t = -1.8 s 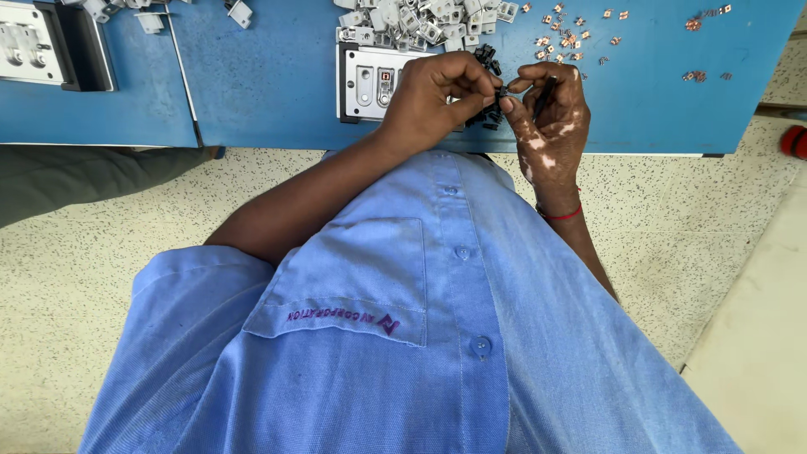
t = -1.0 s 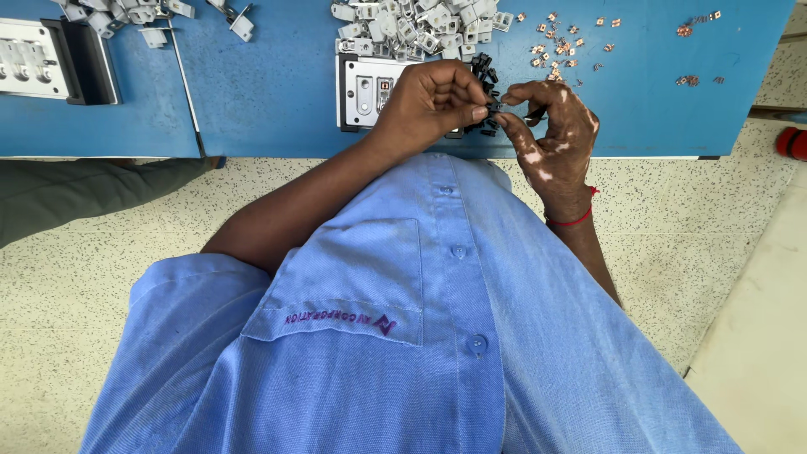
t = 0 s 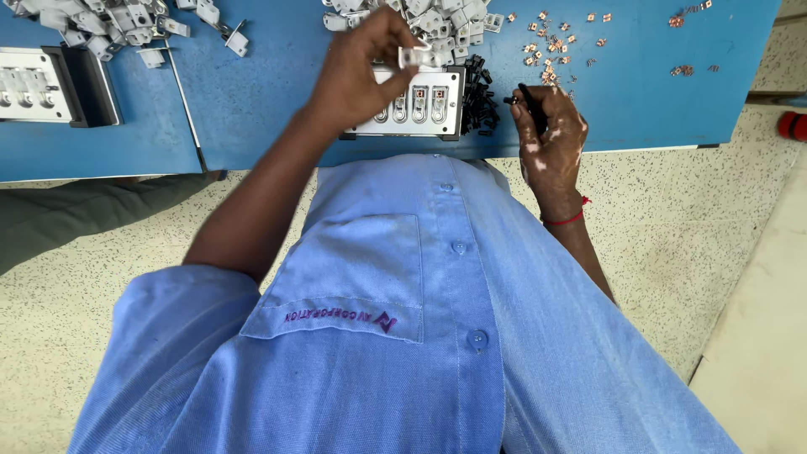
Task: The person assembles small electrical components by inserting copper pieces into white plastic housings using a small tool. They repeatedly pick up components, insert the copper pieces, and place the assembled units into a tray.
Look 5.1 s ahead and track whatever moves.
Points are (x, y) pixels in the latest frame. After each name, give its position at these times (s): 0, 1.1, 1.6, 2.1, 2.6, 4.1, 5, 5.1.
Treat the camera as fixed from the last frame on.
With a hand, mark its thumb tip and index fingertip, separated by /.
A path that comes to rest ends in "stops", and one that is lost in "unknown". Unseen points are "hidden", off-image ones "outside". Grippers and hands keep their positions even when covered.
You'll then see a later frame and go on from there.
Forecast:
black tweezers: (533, 107) (534, 96) (528, 111) (546, 106) (531, 104) (489, 43) (528, 101) (519, 101)
five-slot metal tray: (401, 102) (401, 102) (401, 102) (401, 102) (362, 100) hidden hidden hidden
white plastic housing: (417, 57) (469, 101) (348, 83) (348, 88) (318, 97) hidden hidden hidden
left hand: (418, 68)/(410, 50) (463, 113)/(471, 93) (354, 96)/(347, 60) (355, 114)/(346, 90) (340, 116)/(355, 108) (498, 102)/(492, 99) (506, 121)/(504, 99) (507, 117)/(504, 96)
right hand: (513, 104)/(519, 99) (509, 98)/(508, 93) (520, 107)/(514, 109) (518, 109)/(514, 110) (504, 111)/(504, 112) (498, 46)/(487, 43) (503, 114)/(515, 113) (493, 115)/(506, 112)

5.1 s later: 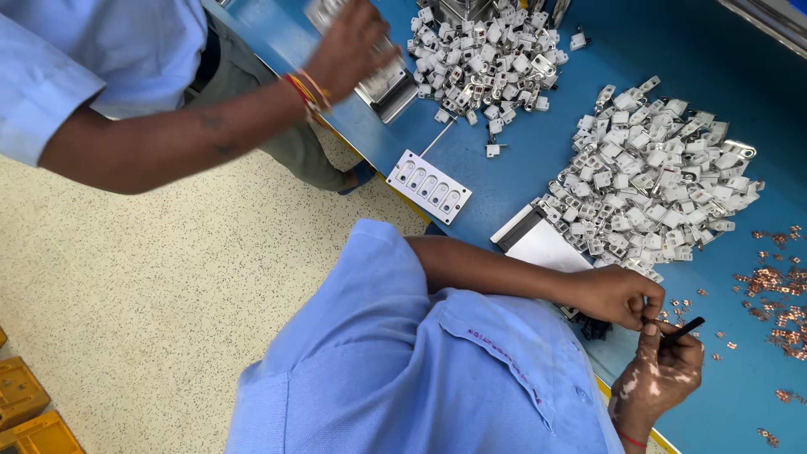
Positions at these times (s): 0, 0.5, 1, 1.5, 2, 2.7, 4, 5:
black tweezers: (678, 333) (639, 302) (576, 281) (571, 264) (594, 271) (611, 310) (643, 327) (641, 292)
five-slot metal tray: (429, 187) (429, 187) (429, 187) (429, 187) (429, 187) (480, 204) (581, 257) (581, 257)
small black pin: (651, 320) (602, 301) (555, 283) (549, 252) (559, 251) (590, 307) (621, 322) hidden
left hand: (638, 330)/(646, 317) (608, 283)/(617, 286) (548, 280)/(557, 267) (539, 251)/(539, 239) (537, 247)/(542, 234) (495, 191)/(499, 188) (628, 180)/(650, 183) (607, 291)/(622, 283)
right hand: (651, 324)/(662, 330) (622, 300)/(638, 295) (558, 287)/(567, 276) (550, 257)/(556, 247) (567, 261)/(576, 253) (593, 310)/(595, 302) (624, 327)/(628, 324) (640, 302)/(653, 302)

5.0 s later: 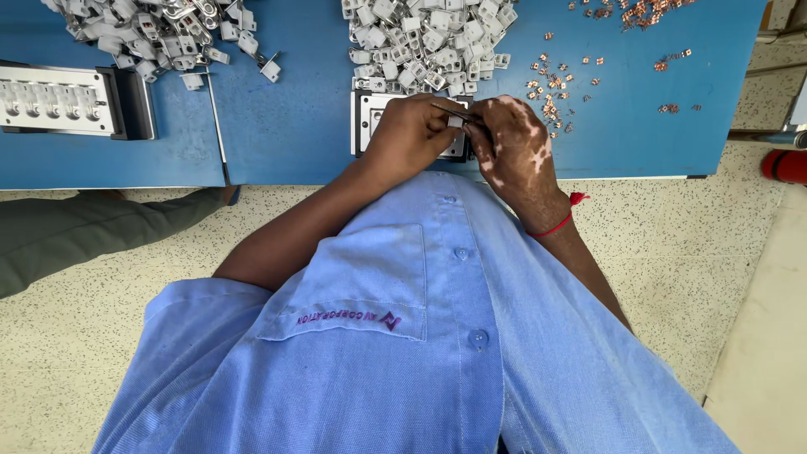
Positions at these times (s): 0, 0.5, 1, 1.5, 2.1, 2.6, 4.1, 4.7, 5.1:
black tweezers: (464, 115) (540, 98) (528, 118) (557, 122) (570, 132) (562, 125) (544, 123) (541, 133) (598, 116)
white plastic housing: (455, 121) (469, 122) (437, 123) (445, 119) stops
left hand: (451, 134)/(456, 114) (465, 134)/(473, 113) (445, 134)/(446, 115) (445, 129)/(451, 106) (497, 136)/(496, 136) (528, 121)/(525, 116) (501, 134)/(513, 113) stops
right hand: (472, 124)/(479, 114) (524, 107)/(528, 95) (514, 121)/(515, 115) (546, 131)/(558, 121) (553, 134)/(563, 136) (542, 130)/(549, 126) (526, 121)/(531, 113) (519, 129)/(523, 111) (593, 118)/(594, 110)

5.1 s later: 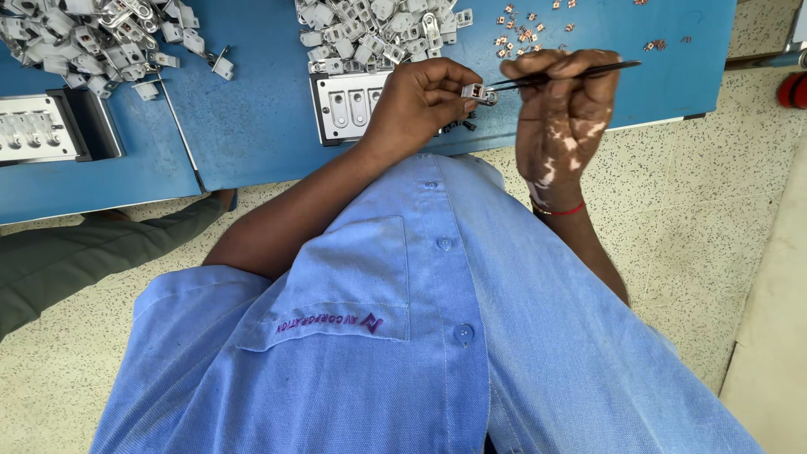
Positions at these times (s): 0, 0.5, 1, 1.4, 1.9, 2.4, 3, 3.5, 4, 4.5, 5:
black tweezers: (561, 76) (542, 92) (531, 90) (507, 94) (504, 102) (525, 112) (516, 111) (523, 128) (498, 111) (536, 82) (538, 86)
white plastic housing: (478, 93) (413, 89) (390, 98) (394, 97) stops
small black pin: hidden hidden hidden hidden hidden (496, 99) (480, 107) (488, 133) (473, 104) hidden hidden
left hand: (472, 106)/(477, 83) (423, 106)/(421, 79) (388, 103)/(389, 79) (391, 105)/(394, 82) (470, 117)/(472, 114) (489, 107)/(490, 96) (474, 113)/(471, 106) (451, 40)/(456, 28) (460, 122)/(460, 101) (456, 115)/(461, 93) (462, 117)/(467, 95)
right hand: (556, 78)/(555, 69) (530, 94)/(528, 89) (524, 91)/(535, 87) (509, 94)/(509, 91) (503, 101)/(505, 93) (505, 102)/(515, 95) (481, 113)/(494, 95) (496, 135)/(500, 134) (478, 104)/(480, 97) (522, 87)/(522, 79) (525, 88)/(531, 80)

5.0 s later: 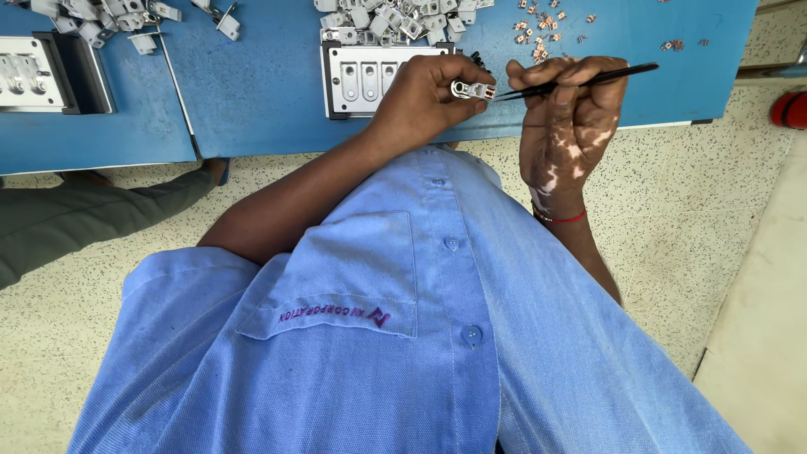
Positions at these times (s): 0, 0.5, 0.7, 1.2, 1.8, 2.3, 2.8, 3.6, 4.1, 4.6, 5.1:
black tweezers: (575, 82) (541, 98) (566, 96) (585, 71) (578, 100) (538, 97) (512, 109) (519, 123) (505, 125) (505, 89) (545, 90)
white plastic housing: (473, 91) (470, 101) (396, 60) (396, 74) stops
white plastic housing: hidden hidden hidden hidden hidden hidden hidden hidden (432, 64) (452, 94) (460, 97)
small black pin: hidden hidden hidden hidden hidden (502, 96) (485, 92) (484, 126) (475, 122) hidden hidden
left hand: (482, 106)/(490, 83) (474, 112)/(482, 84) (402, 78)/(397, 47) (395, 86)/(392, 53) (478, 124)/(509, 99) (488, 95)/(486, 78) (473, 82)/(461, 80) (438, 50)/(445, 40) (443, 78)/(433, 53) (465, 107)/(465, 88) (469, 108)/(476, 87)
right hand: (561, 83)/(568, 75) (530, 100)/(532, 96) (549, 93)/(543, 91) (567, 71)/(572, 71) (552, 102)/(556, 101) (505, 101)/(514, 95) (489, 99)/(498, 89) (486, 123)/(488, 123) (475, 120)/(474, 102) (491, 90)/(488, 74) (534, 93)/(536, 84)

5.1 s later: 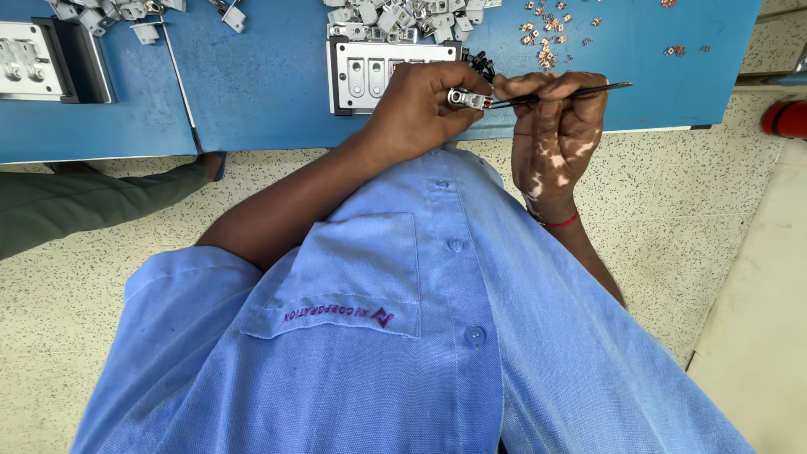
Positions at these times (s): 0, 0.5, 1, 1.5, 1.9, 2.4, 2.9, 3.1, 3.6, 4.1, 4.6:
black tweezers: (560, 95) (555, 107) (599, 86) (590, 73) (567, 70) (571, 64) (574, 76) (581, 81) (573, 78) (520, 101) (494, 104)
white plastic housing: (469, 98) (470, 99) (380, 69) (380, 73) stops
small black pin: hidden hidden hidden hidden hidden hidden (523, 88) (520, 96) (472, 97) (470, 106) (468, 111)
left hand: (479, 110)/(487, 89) (483, 111)/(491, 89) (383, 82)/(376, 50) (385, 83)/(379, 54) (485, 92)/(494, 89) (486, 85)/(498, 78) (523, 97)/(534, 84) (519, 97)/(519, 85) (464, 92)/(471, 81) (463, 114)/(464, 89) (458, 108)/(453, 98)
right hand: (549, 97)/(552, 88) (537, 105)/(540, 100) (589, 85)/(593, 78) (575, 82)/(584, 79) (557, 76)/(576, 69) (564, 70)/(586, 63) (565, 87)/(581, 77) (568, 83)/(579, 84) (565, 86)/(578, 82) (492, 108)/(504, 102) (466, 119)/(486, 98)

